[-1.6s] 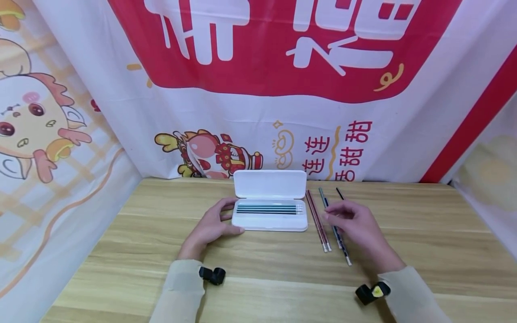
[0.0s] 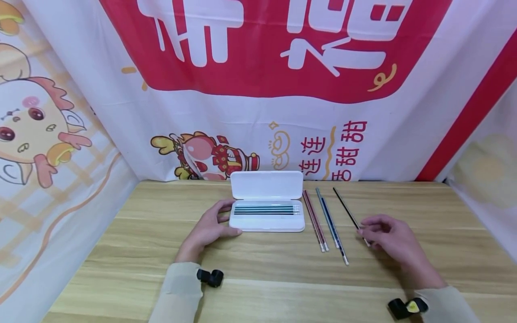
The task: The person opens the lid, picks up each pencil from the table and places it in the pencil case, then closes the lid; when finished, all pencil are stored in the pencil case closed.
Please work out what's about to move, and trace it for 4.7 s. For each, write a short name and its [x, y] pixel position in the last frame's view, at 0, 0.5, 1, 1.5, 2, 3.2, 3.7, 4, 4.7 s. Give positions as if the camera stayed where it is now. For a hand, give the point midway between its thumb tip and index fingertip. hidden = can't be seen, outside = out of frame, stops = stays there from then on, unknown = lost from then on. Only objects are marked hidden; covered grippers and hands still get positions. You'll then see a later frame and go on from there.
black pencil: [350, 215] [350, 215] [350, 216] [348, 216] [348, 216] [347, 213] [341, 202] [340, 203] [310, 202]
right hand: [356, 226] [356, 232] [358, 235] [358, 237] [358, 237] [362, 229] [365, 216] [364, 216] [333, 201]

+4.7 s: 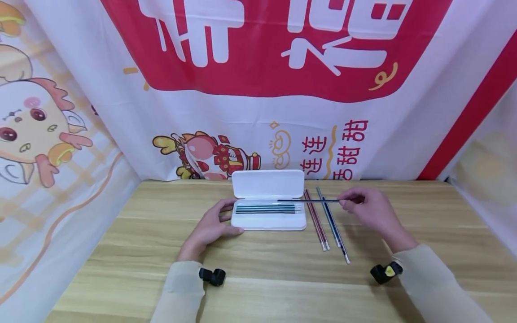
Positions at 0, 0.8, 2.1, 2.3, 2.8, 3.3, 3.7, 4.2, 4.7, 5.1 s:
black pencil: [312, 201] [296, 202] [273, 200] [270, 200] stops
right hand: [335, 201] [319, 200] [297, 199] [295, 199] [294, 198] [294, 199] [296, 199] [296, 200] [300, 195] [314, 201]

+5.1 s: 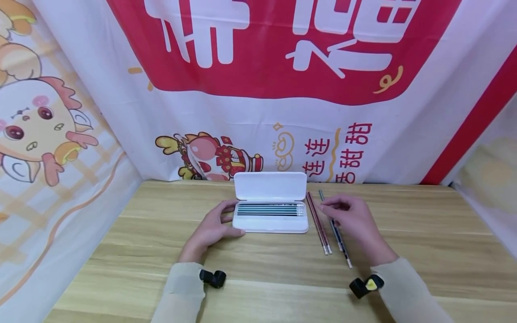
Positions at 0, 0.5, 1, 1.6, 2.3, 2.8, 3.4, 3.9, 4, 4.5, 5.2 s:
dark blue pencil: [339, 238] [339, 238] [339, 238] [339, 238] [339, 233] [340, 232] [342, 231] [342, 230] [342, 228] [347, 220] [348, 214]
right hand: [317, 204] [325, 215] [336, 231] [342, 235] [340, 244] [342, 247] [347, 249] [348, 248] [348, 246] [353, 237] [354, 233]

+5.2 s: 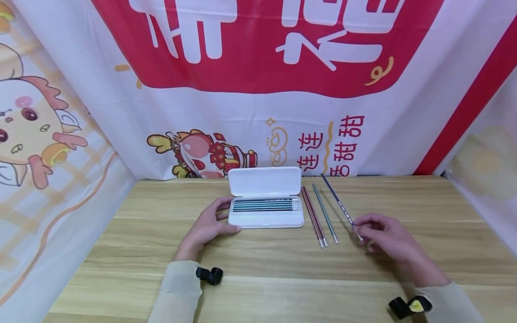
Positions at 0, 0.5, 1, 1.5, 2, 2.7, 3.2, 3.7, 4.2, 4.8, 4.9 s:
dark blue pencil: [342, 207] [333, 201] [296, 194] [269, 202] [265, 208] stops
right hand: [349, 226] [344, 220] [318, 204] [294, 201] [288, 204] [282, 207] [285, 205] [301, 202] [311, 212] [322, 225] [325, 227]

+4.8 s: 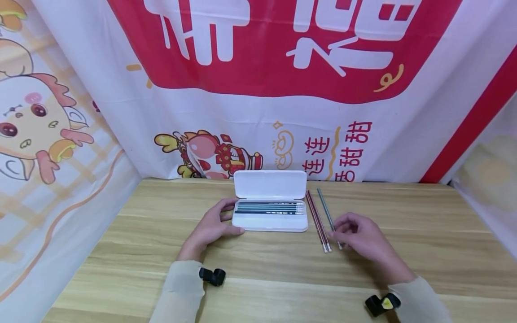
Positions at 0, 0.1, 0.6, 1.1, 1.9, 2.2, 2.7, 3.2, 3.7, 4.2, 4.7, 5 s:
teal green pencil: [329, 216] [329, 216] [329, 217] [328, 217] [329, 217] [330, 217] [327, 217] [327, 217] [328, 217] [333, 212] [334, 199] [331, 192]
right hand: [327, 229] [329, 231] [332, 234] [332, 236] [334, 239] [334, 238] [334, 238] [334, 239] [335, 240] [340, 232] [345, 221] [345, 216]

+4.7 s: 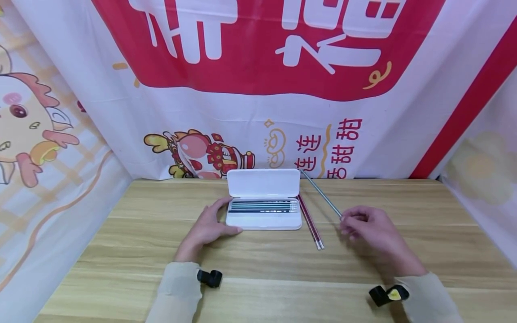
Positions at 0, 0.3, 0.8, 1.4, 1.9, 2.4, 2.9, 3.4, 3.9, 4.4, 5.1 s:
teal green pencil: [325, 196] [321, 189] [304, 186] [272, 199] [265, 205] stops
right hand: [337, 218] [337, 213] [327, 201] [300, 198] [291, 201] [286, 204] [287, 207] [287, 207] [291, 202] [292, 200] [309, 223]

